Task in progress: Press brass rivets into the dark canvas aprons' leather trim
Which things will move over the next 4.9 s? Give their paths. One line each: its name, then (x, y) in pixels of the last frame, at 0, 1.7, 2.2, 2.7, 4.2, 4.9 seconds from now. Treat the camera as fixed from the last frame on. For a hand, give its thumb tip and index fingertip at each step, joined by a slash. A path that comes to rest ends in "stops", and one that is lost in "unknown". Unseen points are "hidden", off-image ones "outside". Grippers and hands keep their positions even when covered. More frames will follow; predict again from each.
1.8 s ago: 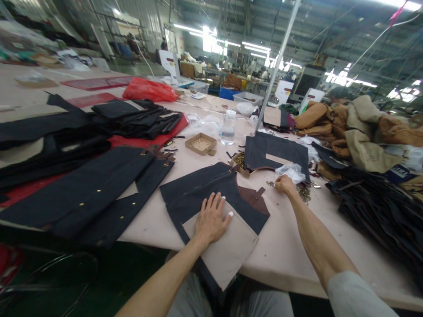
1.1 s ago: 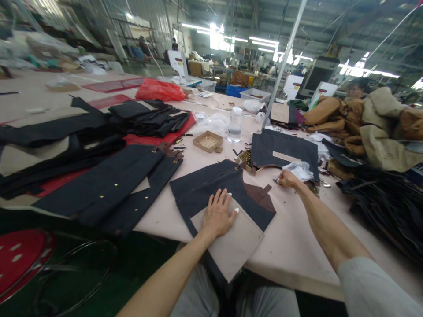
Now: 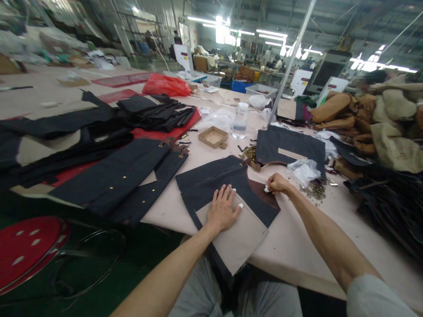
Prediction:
dark canvas apron with beige pocket and leather trim: (228, 207) hidden (240, 161) (230, 225) stops
right hand: (269, 191)/(269, 189) (281, 233)/(282, 220) (281, 233)/(281, 211) (283, 229)/(284, 218) (288, 180)/(288, 180) (270, 200)/(270, 201)

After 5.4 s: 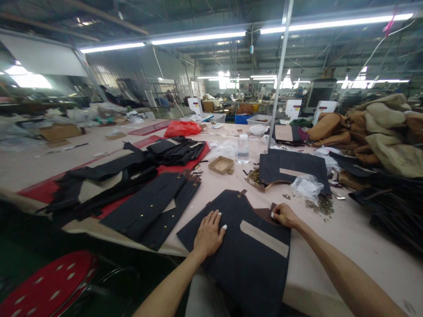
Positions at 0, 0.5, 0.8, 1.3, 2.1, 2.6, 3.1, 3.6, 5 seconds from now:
right hand: (276, 216)/(275, 218) (275, 213)/(276, 213) (275, 214)/(278, 212) (274, 214)/(277, 210) (299, 194)/(296, 191) (298, 196)/(297, 194) (297, 198)/(299, 199) (275, 216)/(274, 215) (273, 213)/(277, 209)

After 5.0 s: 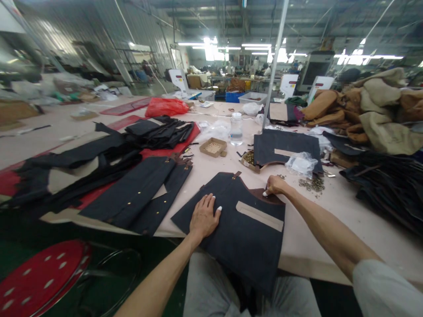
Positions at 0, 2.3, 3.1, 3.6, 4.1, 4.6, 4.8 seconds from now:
dark canvas apron with beige pocket and leather trim: (235, 225) (313, 197) (246, 207) (252, 204) (244, 215) (250, 204) (244, 208)
left hand: (219, 209)/(216, 197) (266, 112)/(267, 112) (210, 197)/(213, 194) (292, 232)/(297, 223) (272, 226)/(267, 219) (279, 220)/(277, 218) (278, 220)/(271, 223)
right hand: (266, 194)/(271, 190) (336, 239)/(313, 210) (274, 232)/(277, 209) (277, 230)/(271, 213) (273, 240)/(266, 225) (279, 226)/(275, 214) (277, 234)/(279, 216)

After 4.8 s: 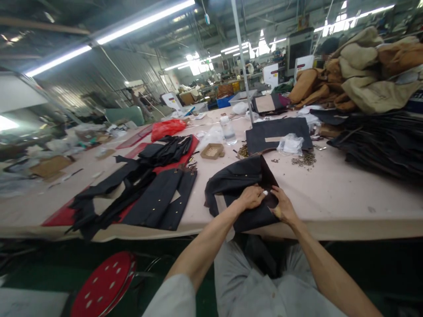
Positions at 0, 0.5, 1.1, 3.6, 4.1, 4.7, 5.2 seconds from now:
dark canvas apron with beige pocket and leather trim: (239, 192) (239, 201) (237, 203) (231, 205) (232, 205) (233, 204) (230, 209)
small brass rivet: hidden hidden hidden hidden hidden (292, 159) (265, 202)
left hand: (267, 194)/(263, 199) (253, 215)/(254, 208) (256, 215)/(259, 211) unknown
right hand: (269, 206)/(269, 192) (270, 216)/(265, 199) (273, 215)/(269, 212) (275, 186)/(273, 184) (288, 164)/(285, 161) (298, 160)/(295, 161) (270, 204)/(264, 203)

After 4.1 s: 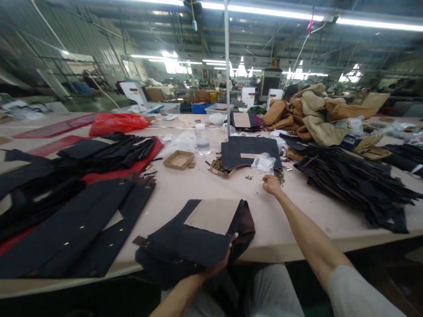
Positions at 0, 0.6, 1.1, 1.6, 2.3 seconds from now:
dark canvas apron with beige pocket and leather trim: (201, 235) (204, 234) (200, 242) (200, 244) (198, 246)
small brass rivet: hidden (268, 181) (243, 231) (237, 238) (234, 239)
right hand: (266, 186)/(262, 183) (274, 183)/(271, 183) (249, 233)/(241, 232) (243, 241)/(239, 241) (238, 242)/(237, 239)

